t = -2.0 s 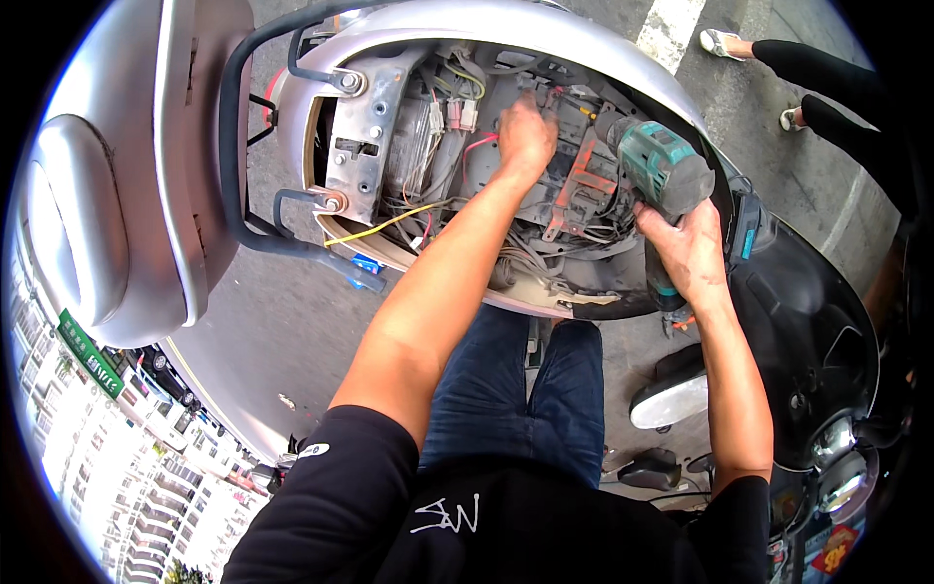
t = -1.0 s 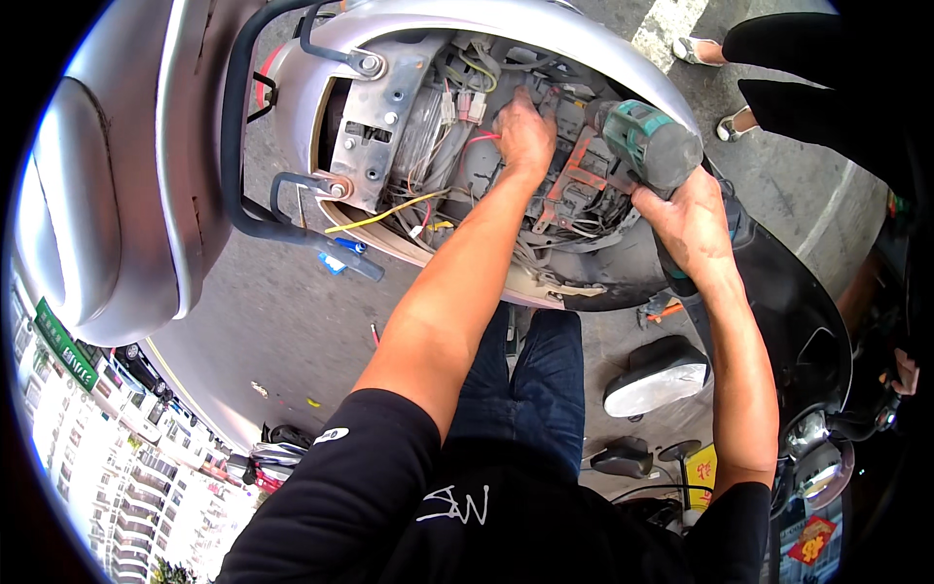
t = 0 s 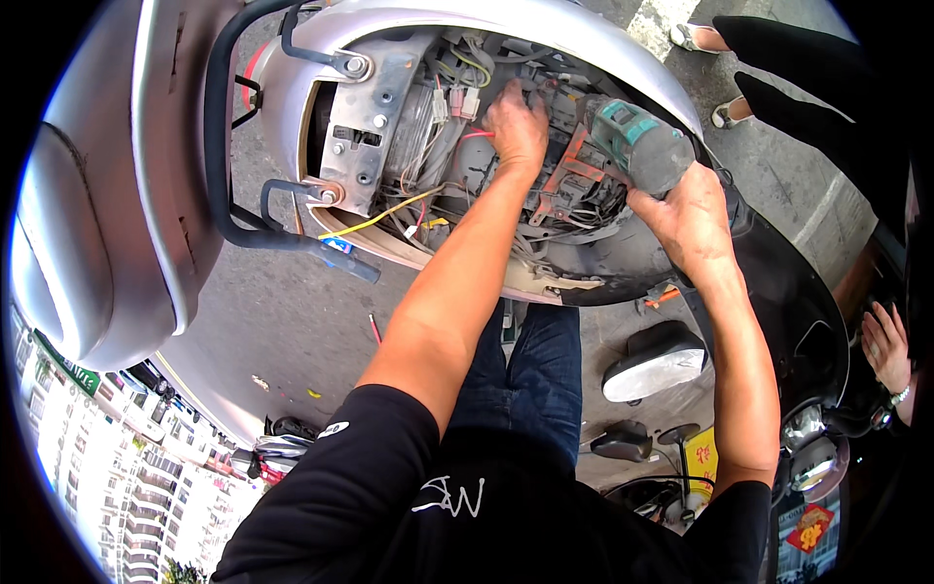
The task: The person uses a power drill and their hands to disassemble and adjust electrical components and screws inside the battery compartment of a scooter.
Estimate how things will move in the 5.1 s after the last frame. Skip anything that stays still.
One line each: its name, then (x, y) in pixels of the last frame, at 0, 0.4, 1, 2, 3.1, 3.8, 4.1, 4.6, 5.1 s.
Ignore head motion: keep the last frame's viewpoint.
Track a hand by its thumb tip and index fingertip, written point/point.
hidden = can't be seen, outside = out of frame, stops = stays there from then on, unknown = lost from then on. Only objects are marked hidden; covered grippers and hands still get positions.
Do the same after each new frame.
teal cordless power drill: (642, 152) (645, 141) (636, 145) (682, 159) (702, 345) (699, 356) (703, 358) (689, 352) (647, 359)
left hand: (537, 95)/(522, 89) (541, 90)/(525, 84) (536, 92)/(526, 86) (528, 81)/(509, 67) (538, 192)/(555, 185) (586, 171)/(585, 156) (570, 152)/(563, 138) (573, 154)/(572, 132) (570, 157)/(565, 140)
right hand: (636, 193)/(655, 148) (642, 182)/(657, 133) (634, 184)/(658, 132) (704, 208)/(712, 154) (686, 354)/(690, 334) (687, 364)/(687, 346) (691, 364)/(692, 345) (674, 363)/(673, 340) (634, 365)/(637, 343)

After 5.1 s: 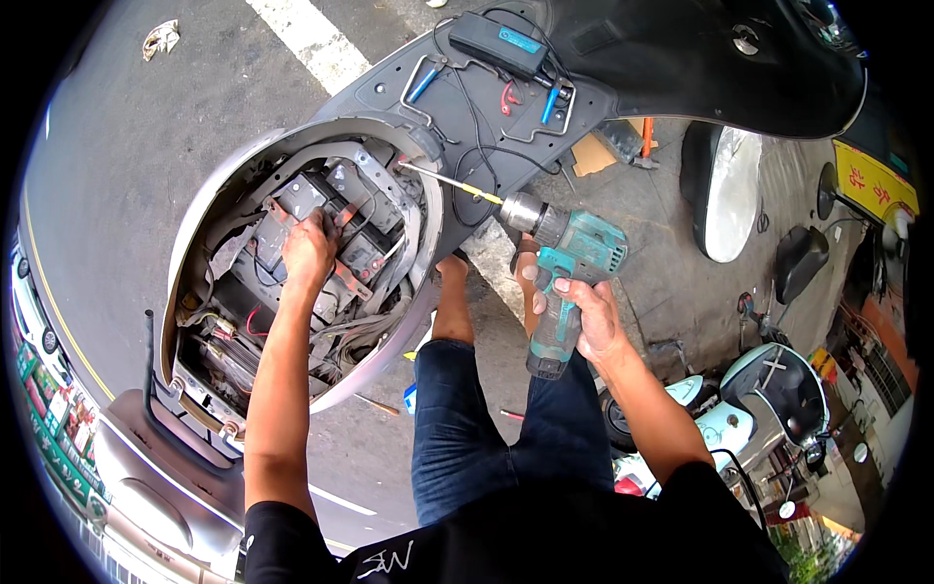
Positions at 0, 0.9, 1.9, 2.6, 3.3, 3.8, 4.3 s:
teal cordless power drill: (576, 251) (661, 300) (639, 410) (675, 414) (745, 384) stops
left hand: (337, 228)/(324, 226) (389, 316)/(385, 313) (718, 234)/(706, 230) (773, 313)/(770, 308) (744, 362)/(751, 358) stops
right hand: (560, 282)/(547, 254) (650, 317)/(637, 310) (643, 399)/(631, 398) (684, 411)/(671, 409) (756, 382)/(750, 379) stops

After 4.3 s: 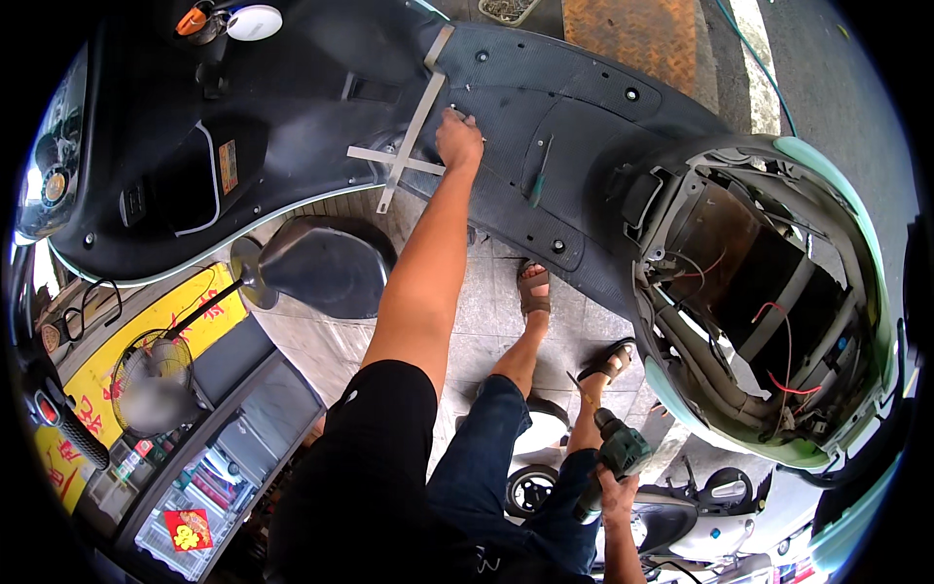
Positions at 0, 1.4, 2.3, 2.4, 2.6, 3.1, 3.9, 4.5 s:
teal cordless power drill: (620, 450) (602, 445) (668, 531) (699, 559) outside outside outside outside
handful of small metal screws: (461, 115) (459, 85) (623, 500) (663, 538) (716, 569) outside (685, 580) (679, 575)
left hand: (472, 119)/(460, 121) (471, 84)/(457, 88) (629, 471)/(624, 469) (666, 517)/(662, 511) (725, 557)/(727, 549) (725, 580)/(723, 580) (690, 574)/(688, 574) (682, 569)/(680, 568)
right hand: (603, 465)/(607, 457) (583, 461)/(588, 451) (654, 549)/(655, 534) (672, 575)/(678, 561) outside outside outside outside/(641, 582)

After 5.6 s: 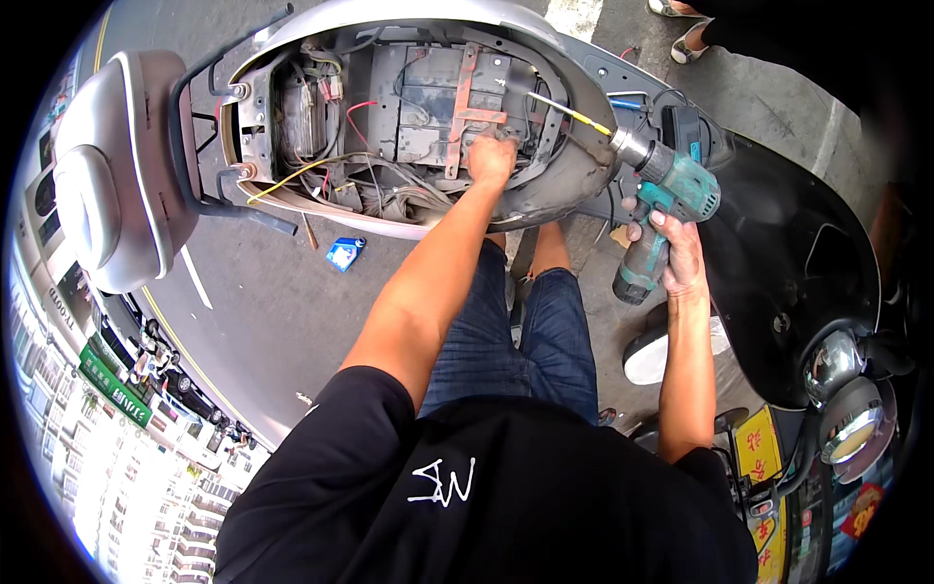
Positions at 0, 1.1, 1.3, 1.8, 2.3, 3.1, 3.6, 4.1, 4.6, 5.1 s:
teal cordless power drill: (671, 190) (634, 162) (625, 156) (620, 152) (594, 142) (598, 112) (590, 88) (557, 52) stops
left hand: (516, 137)/(495, 136) (488, 86)/(490, 86) (487, 88)/(491, 88) (486, 81)/(491, 89) (493, 74)/(500, 73) (509, 78)/(504, 86) (511, 77)/(511, 84) (515, 73)/(533, 77) (520, 68)/(532, 69) (521, 66)/(535, 70)
right hand: (656, 214)/(645, 186) (614, 187)/(609, 170) (605, 181)/(601, 167) (606, 175)/(597, 165) (566, 167)/(567, 150) (573, 143)/(581, 119) (580, 127)/(583, 102) (560, 94)/(570, 70) (555, 100)/(559, 79) (555, 96)/(560, 83)

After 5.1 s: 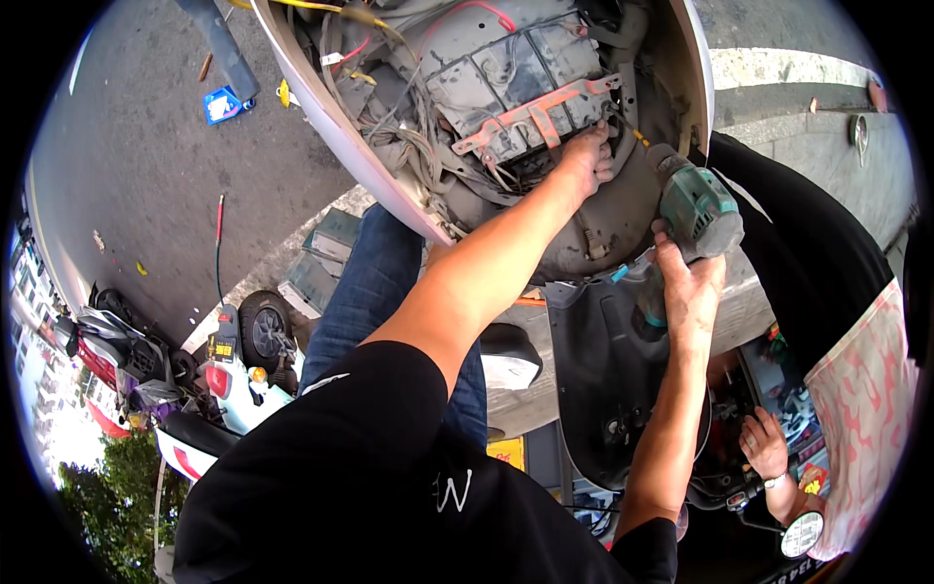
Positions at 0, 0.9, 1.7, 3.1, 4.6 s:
teal cordless power drill: (693, 212) (695, 213) (670, 216) (554, 327) (555, 329)
left hand: (604, 119)/(610, 133) (604, 118)/(615, 129) (558, 188)/(567, 187) (595, 90)/(606, 73) (567, 19)/outside
right hand: (663, 236)/(667, 223) (670, 236)/(675, 226) (652, 241)/(666, 224) (532, 335)/(548, 318) (534, 335)/(549, 318)

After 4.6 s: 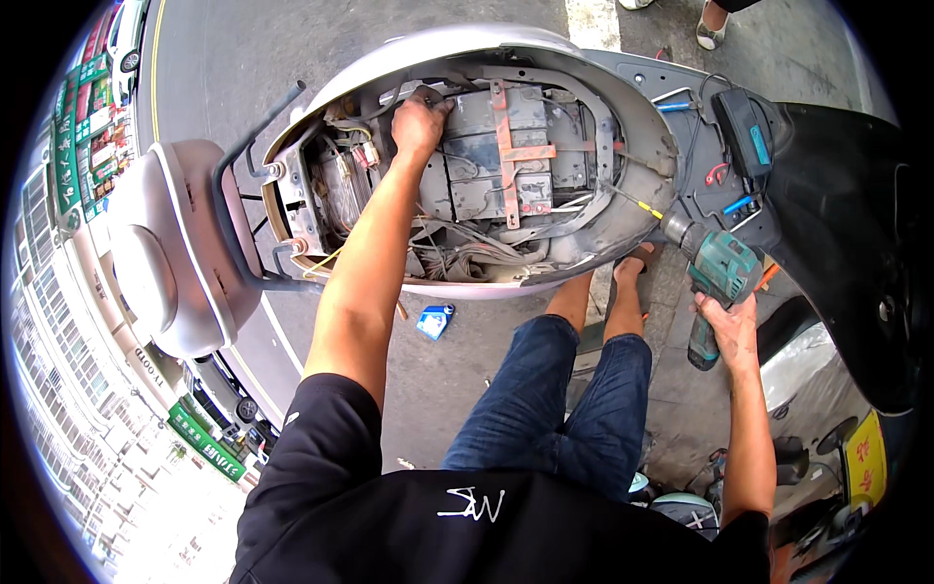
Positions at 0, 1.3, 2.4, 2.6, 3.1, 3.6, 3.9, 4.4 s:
teal cordless power drill: (721, 270) (620, 145) (614, 134) (653, 140) (744, 207) (794, 283) (783, 292) (783, 307)
left hand: (451, 102)/(437, 101) (462, 104)/(448, 106) (440, 105)/(442, 101) (457, 95)/(458, 94) (539, 191)/(549, 186) (684, 184)/(688, 193) (673, 153)/(679, 160) (628, 218)/(640, 224)
right hand: (704, 295)/(708, 266) (594, 163)/(618, 153) (594, 151)/(602, 148) (637, 165)/(641, 151) (735, 237)/(718, 213) (791, 305)/(777, 278) (776, 307)/(766, 290) (781, 340)/(761, 313)

